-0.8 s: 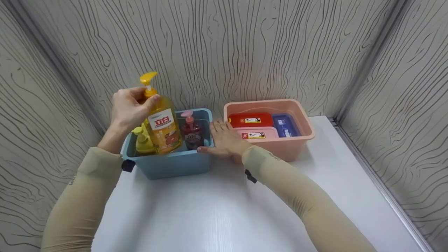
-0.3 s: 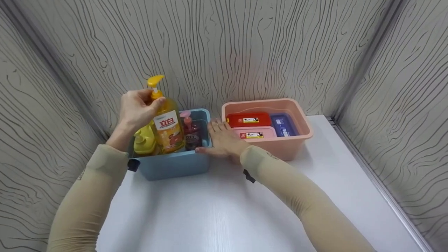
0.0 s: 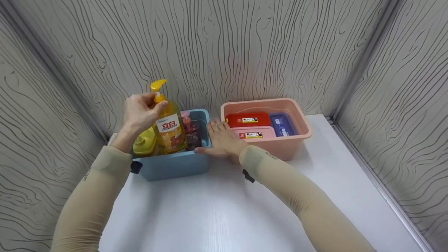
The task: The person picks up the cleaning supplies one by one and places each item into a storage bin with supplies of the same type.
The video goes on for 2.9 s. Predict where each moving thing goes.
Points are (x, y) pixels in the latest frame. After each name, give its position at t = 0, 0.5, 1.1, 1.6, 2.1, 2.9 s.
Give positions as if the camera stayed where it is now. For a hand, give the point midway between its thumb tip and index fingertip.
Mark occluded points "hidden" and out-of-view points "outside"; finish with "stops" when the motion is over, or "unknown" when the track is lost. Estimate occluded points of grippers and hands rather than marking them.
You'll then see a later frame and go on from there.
orange dish soap pump bottle: (169, 127) (171, 131) (170, 135) (171, 138) (175, 142) (179, 144)
left hand: (171, 106) (174, 111) (174, 118) (177, 125) (181, 130) (186, 135)

